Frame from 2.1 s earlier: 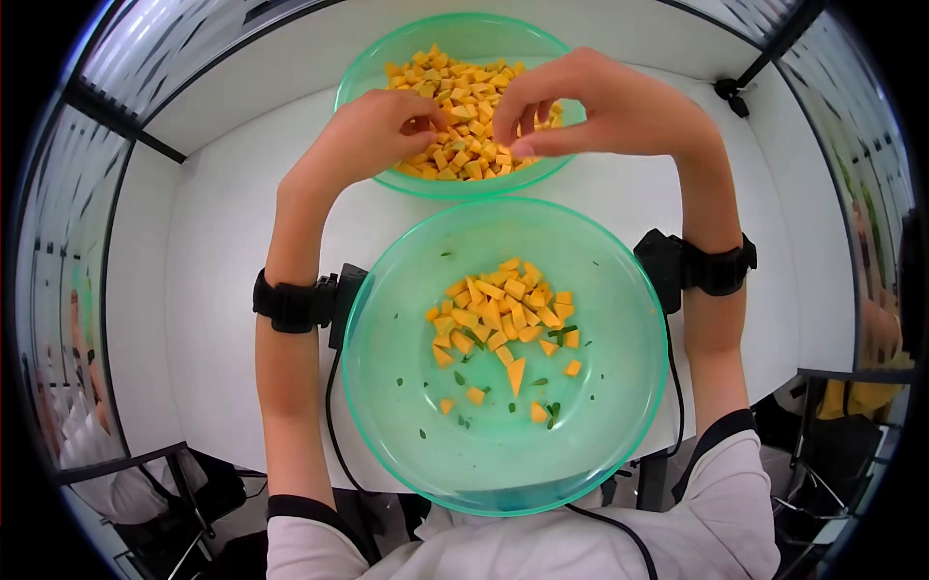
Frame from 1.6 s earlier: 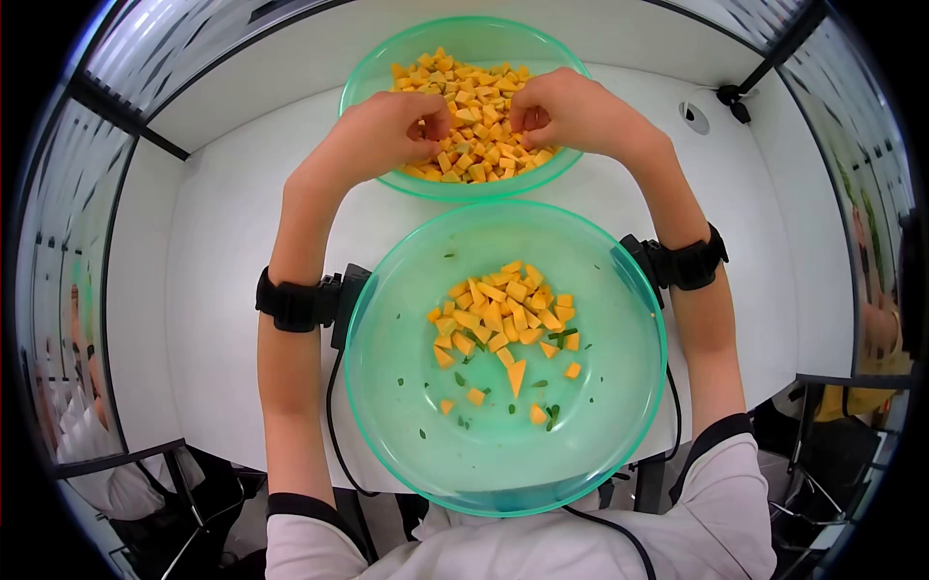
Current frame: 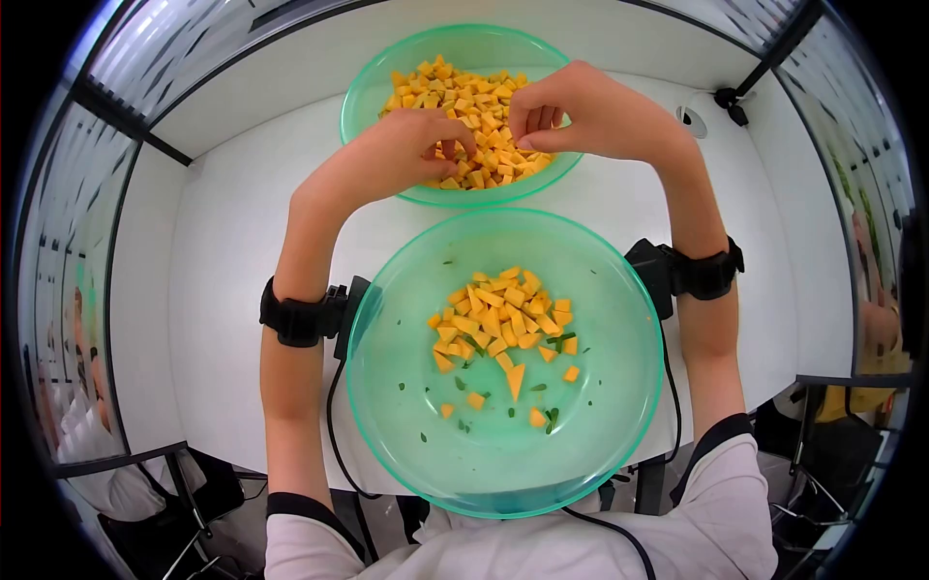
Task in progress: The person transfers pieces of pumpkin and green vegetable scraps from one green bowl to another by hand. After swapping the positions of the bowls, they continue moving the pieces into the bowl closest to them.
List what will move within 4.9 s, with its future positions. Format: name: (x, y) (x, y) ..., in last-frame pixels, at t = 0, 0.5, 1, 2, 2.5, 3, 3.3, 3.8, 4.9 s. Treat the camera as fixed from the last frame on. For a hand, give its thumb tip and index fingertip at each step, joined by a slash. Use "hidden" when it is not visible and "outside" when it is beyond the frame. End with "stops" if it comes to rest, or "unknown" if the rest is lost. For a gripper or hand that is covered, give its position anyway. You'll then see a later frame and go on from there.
left hand: (449, 171)/(461, 153) (450, 162)/(445, 142) (444, 154)/(446, 138) (417, 160)/(409, 151) (418, 145)/(407, 147) (425, 165)/(418, 154) (425, 168)/(415, 156) (424, 164)/(416, 145) (442, 155)/(444, 141)
right hand: (528, 144)/(528, 139) (507, 143)/(503, 130) (506, 135)/(512, 127) (506, 137)/(483, 132) (508, 140)/(489, 137) (506, 146)/(481, 147) (505, 143)/(485, 146) (501, 144)/(497, 139) (503, 146)/(490, 133)

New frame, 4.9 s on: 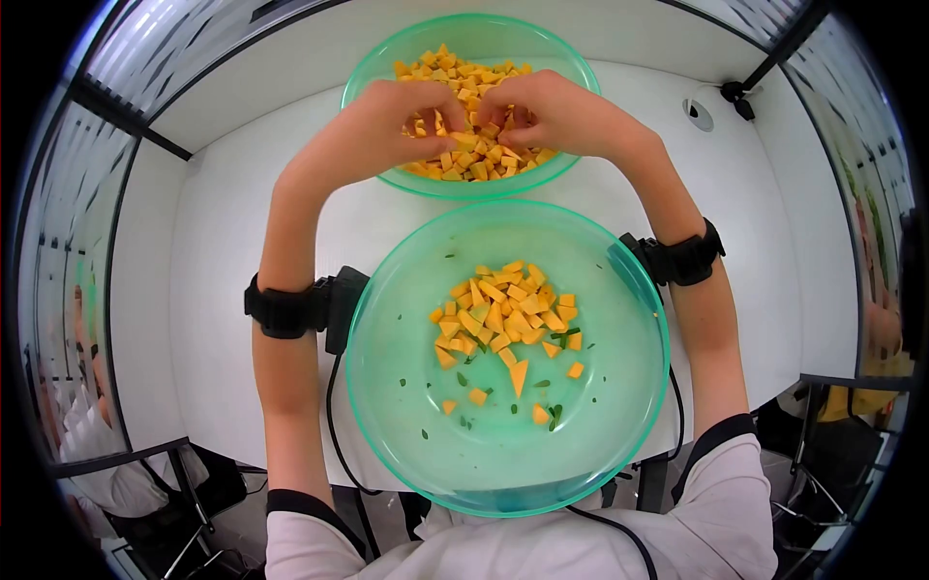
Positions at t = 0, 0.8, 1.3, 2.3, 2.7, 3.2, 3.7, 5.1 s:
oblong pumpkin chunk: hidden hidden hidden (508, 146) (504, 143) (529, 201) (559, 284) (559, 284)
left hand: (444, 145)/(446, 131) (427, 132)/(424, 117) (418, 142)/(415, 133) (443, 149)/(446, 140) (437, 149)/(429, 143) (443, 156)/(421, 149) (444, 161)/(438, 148) (456, 164)/(463, 151)
right hand: (507, 137)/(493, 123) (519, 148)/(501, 126) (525, 145)/(518, 137) (519, 146)/(520, 137) (517, 145)/(516, 135) (535, 196)/(513, 175) (515, 149)/(505, 143) (524, 165)/(507, 151)

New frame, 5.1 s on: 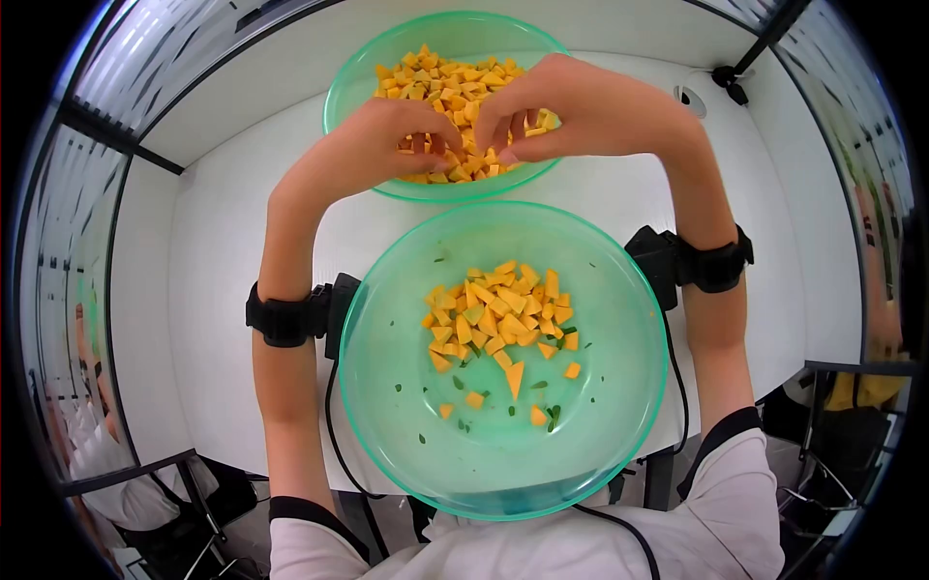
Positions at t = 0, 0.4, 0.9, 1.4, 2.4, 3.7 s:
small pumpkin cube: hidden (448, 159) (444, 251) (455, 284) stops
left hand: (441, 165)/(447, 151) (440, 165)/(434, 154) (427, 194)/(434, 171) (393, 152)/(387, 148) (389, 157)/(390, 148) (398, 162)/(396, 148)
right hand: (508, 162)/(490, 149) (500, 155)/(498, 150) (524, 114)/(518, 107) (529, 130)/(528, 117) (524, 132)/(525, 131) (530, 178)/(509, 155)

